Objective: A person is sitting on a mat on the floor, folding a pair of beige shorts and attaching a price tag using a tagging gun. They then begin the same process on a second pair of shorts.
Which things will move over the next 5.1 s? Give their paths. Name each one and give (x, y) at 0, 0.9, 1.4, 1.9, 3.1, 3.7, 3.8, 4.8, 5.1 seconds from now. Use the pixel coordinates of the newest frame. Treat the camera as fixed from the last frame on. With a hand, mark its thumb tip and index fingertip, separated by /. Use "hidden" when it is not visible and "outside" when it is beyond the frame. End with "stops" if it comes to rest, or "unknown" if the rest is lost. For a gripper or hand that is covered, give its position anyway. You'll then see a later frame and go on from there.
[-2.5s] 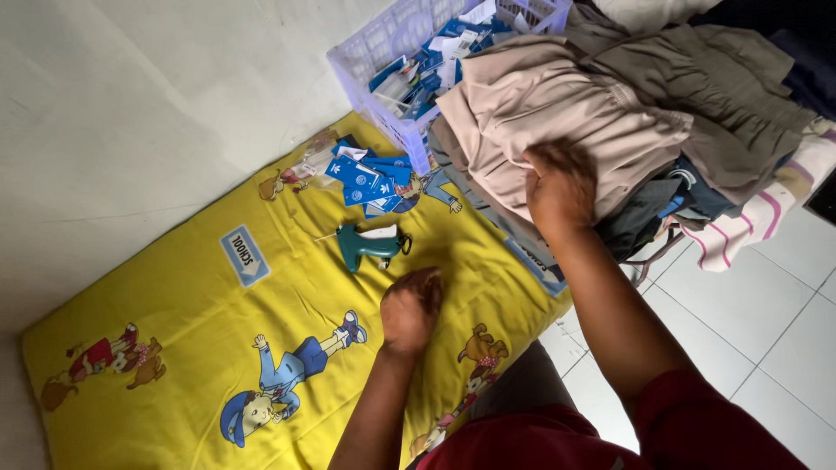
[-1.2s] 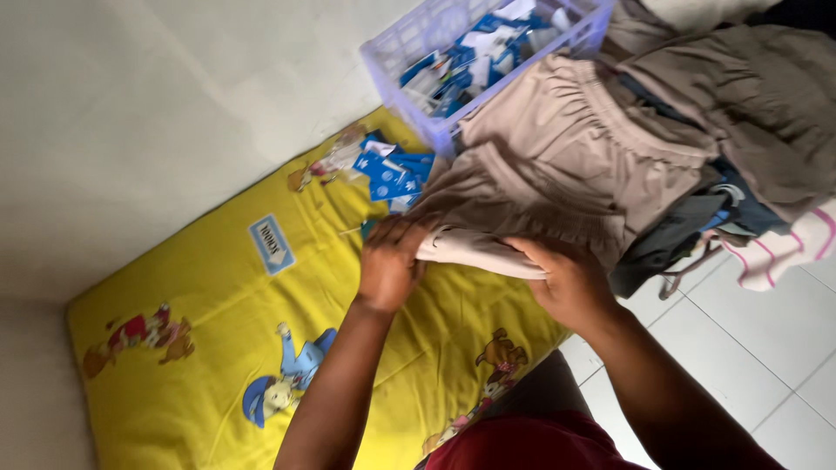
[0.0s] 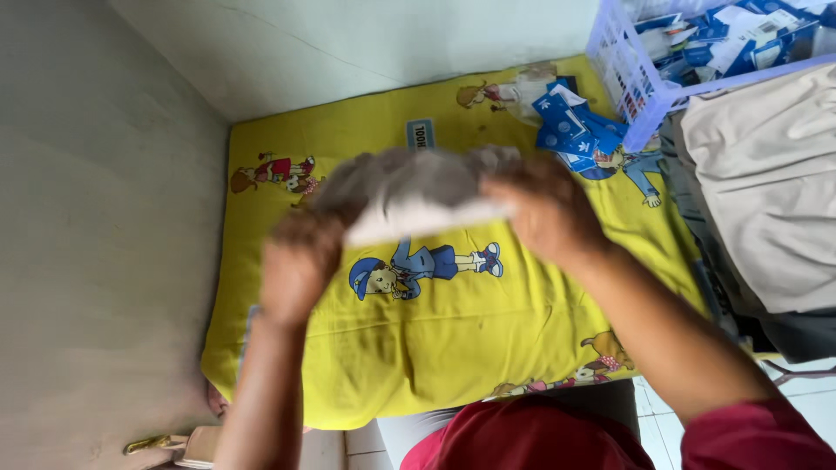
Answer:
beige shorts: (418, 193) (443, 269) (440, 269) (425, 259) stops
blue price tag with barcode: hidden hidden hidden hidden hidden (556, 125) (534, 142) (442, 278) (437, 281)
left hand: (330, 227)/(334, 219) (371, 210)/(366, 210) (365, 215)/(355, 206) (418, 255)/(403, 217) (432, 257)/(408, 216) (416, 250)/(410, 243) (416, 255)/(412, 248) (390, 269)/(393, 250) (400, 273)/(388, 241)
right hand: (507, 192)/(482, 185) (479, 210)/(476, 183) (479, 207)/(478, 194) (421, 258)/(432, 214) (547, 149)/(551, 126) (582, 136)/(581, 129) (553, 155)/(557, 151) (431, 260)/(416, 240) (425, 270)/(409, 268)

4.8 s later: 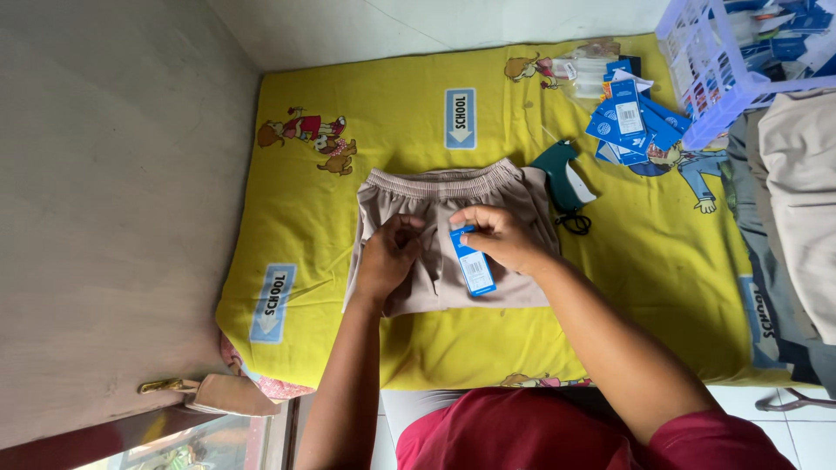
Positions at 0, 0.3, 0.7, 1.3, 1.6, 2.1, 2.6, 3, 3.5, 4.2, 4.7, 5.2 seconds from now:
green tagging gun: (562, 174) (562, 174) (562, 174) (562, 174) (562, 174) (562, 174) (556, 171) (577, 171) (471, 264) (466, 264) (461, 267) (459, 267)
blue price tag with barcode: (472, 260) (465, 262) (462, 270) (467, 269) (463, 259) (456, 263) (460, 258) (459, 257) (441, 242) stops
left hand: (417, 244)/(423, 224) (427, 249)/(417, 215) (425, 253)/(421, 216) (436, 254)/(433, 247) (421, 244)/(429, 244) (425, 255)/(433, 248) (430, 249)/(433, 237) (429, 250)/(430, 236) (429, 251)/(430, 235) (429, 250)/(429, 235) (430, 254)/(432, 240) (438, 268)/(440, 240)
right hand: (462, 240)/(449, 217) (454, 250)/(438, 246) (435, 250)/(437, 249) (438, 247)/(438, 244) (448, 251)/(451, 226) (435, 250)/(440, 232) (546, 199)/(565, 167) (577, 201)/(584, 160) (487, 275)/(469, 248) (482, 280)/(466, 247) stops

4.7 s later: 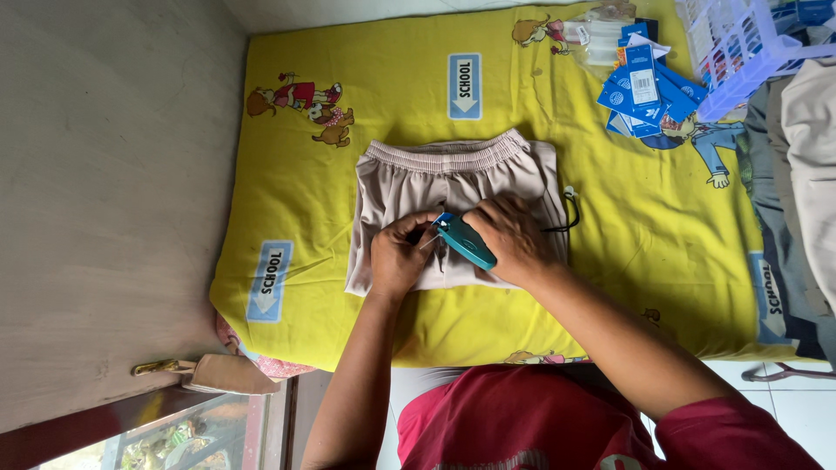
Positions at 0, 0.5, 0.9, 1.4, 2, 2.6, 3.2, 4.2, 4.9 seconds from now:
green tagging gun: (470, 243) (468, 243) (470, 243) (471, 245) (479, 247) (479, 247) (482, 244) (521, 206) (519, 211)
blue price tag with barcode: (445, 219) (445, 222) (448, 221) (448, 223) (449, 223) (449, 224) (449, 220) (477, 221) (475, 223)
left hand: (435, 229)/(438, 214) (445, 244)/(447, 215) (442, 249)/(445, 217) (440, 246)/(444, 218) (437, 234)/(437, 210) (438, 232)/(439, 215) (447, 240)/(437, 205) (446, 240)/(437, 227) (425, 227)/(420, 225)
right hand: (484, 261)/(469, 224) (485, 261)/(468, 222) (482, 259)/(475, 228) (484, 257)/(473, 225) (472, 257)/(476, 227) (473, 255)/(476, 228) (474, 256)/(481, 228) (494, 232)/(502, 222) (495, 232)/(502, 223)

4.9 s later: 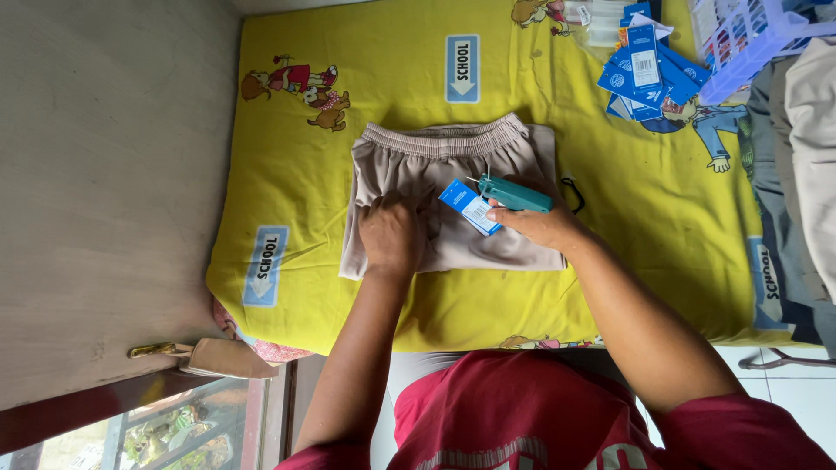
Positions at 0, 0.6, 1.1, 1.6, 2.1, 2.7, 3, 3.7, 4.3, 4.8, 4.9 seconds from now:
green tagging gun: (515, 195) (513, 196) (512, 199) (486, 192) (480, 197) (475, 230) (468, 227) stops
blue price tag with barcode: (472, 208) (470, 209) (468, 212) (458, 215) (457, 217) (442, 205) (439, 205) (439, 209) (442, 207) (442, 200) (442, 200)
left hand: (421, 212)/(416, 210) (407, 208)/(392, 209) (419, 198)/(424, 202) (426, 203)/(429, 204) (430, 217)/(429, 208) (426, 217)/(424, 206) (428, 217)/(426, 206) (435, 221)/(434, 207) (441, 229)/(442, 206) (441, 227)/(427, 210) (440, 226)/(431, 216)
right hand: (491, 217)/(498, 208) (491, 217)/(496, 208) (489, 219)/(495, 210) (475, 210)/(474, 198) (477, 214)/(473, 199) (478, 231)/(469, 209) (473, 233)/(465, 207) (474, 224)/(459, 206) (469, 223)/(471, 211) (474, 234)/(466, 199) (472, 230)/(463, 195)

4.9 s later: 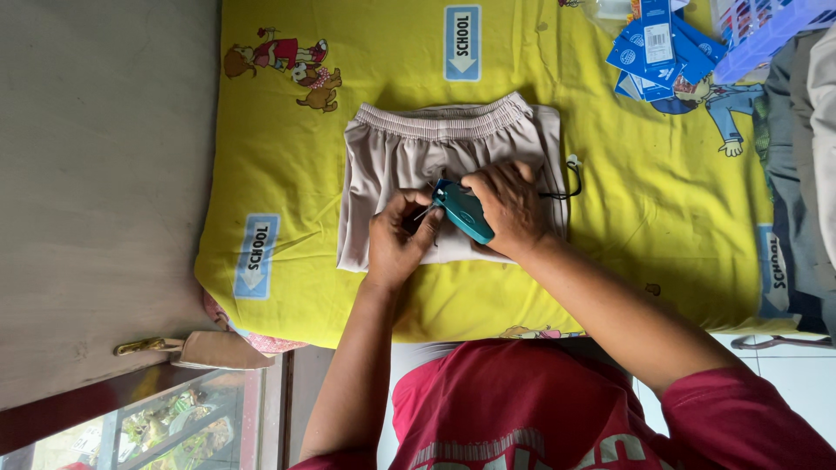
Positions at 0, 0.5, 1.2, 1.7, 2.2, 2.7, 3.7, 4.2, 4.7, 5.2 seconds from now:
beige shorts: (452, 180) (452, 180) (452, 180) (452, 180) (452, 180) (452, 180) (452, 180) (458, 183) (453, 176) (380, 128)
green tagging gun: (464, 211) (463, 214) (462, 213) (466, 215) (467, 214) (514, 209) (620, 146) stops
blue price tag with barcode: (441, 187) (441, 187) (441, 186) (444, 187) (444, 188) (458, 198) stops
left hand: (439, 214)/(429, 204) (433, 212)/(430, 207) (432, 209)/(432, 202) (431, 215)/(416, 214) (429, 210)/(411, 208) (427, 204)/(410, 194) (432, 211)/(405, 175) (389, 189)/(367, 189) (363, 169)/(353, 154) (274, 115)/(271, 99)
right hand: (472, 216)/(463, 181) (472, 205)/(461, 181) (472, 206)/(461, 185) (472, 216)/(473, 193) (469, 216)/(471, 190) (511, 208)/(514, 183) (550, 157)/(562, 134) (525, 178)/(558, 147) (532, 154)/(545, 139) (468, 83)/(478, 65)

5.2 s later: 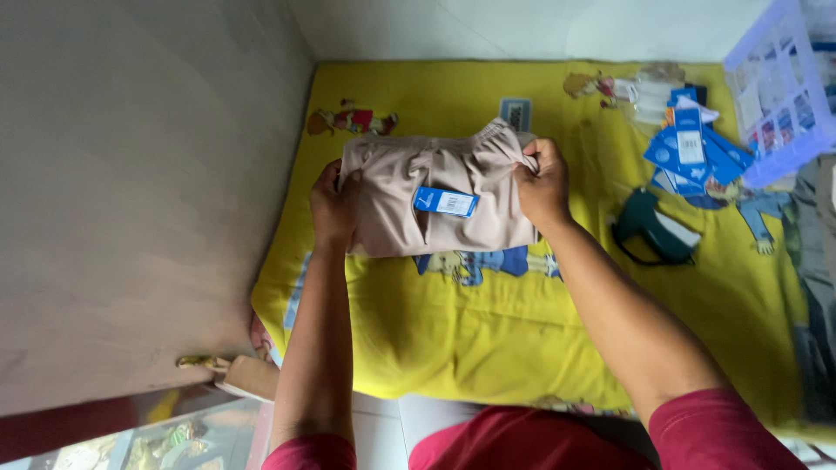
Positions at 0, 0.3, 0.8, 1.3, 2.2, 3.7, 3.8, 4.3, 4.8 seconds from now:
beige shorts: (438, 192) (394, 129) stops
blue price tag with barcode: (445, 202) (445, 202) (445, 202) (392, 137) (379, 152) stops
left hand: (354, 173)/(354, 160) (312, 113)/(305, 94) (315, 107)/(313, 85) (355, 145)/(348, 111) (367, 150)/(359, 127) (414, 203)/(372, 153) (436, 216)/(375, 179) (527, 283)/(520, 239) (570, 270)/(578, 264)
right hand: (520, 164)/(531, 150) (472, 105)/(478, 89) (438, 103)/(447, 80) (395, 132)/(398, 126) (373, 157)/(370, 130) (479, 175)/(503, 139) (487, 188)/(514, 150) (560, 264)/(564, 256) (817, 277)/outside

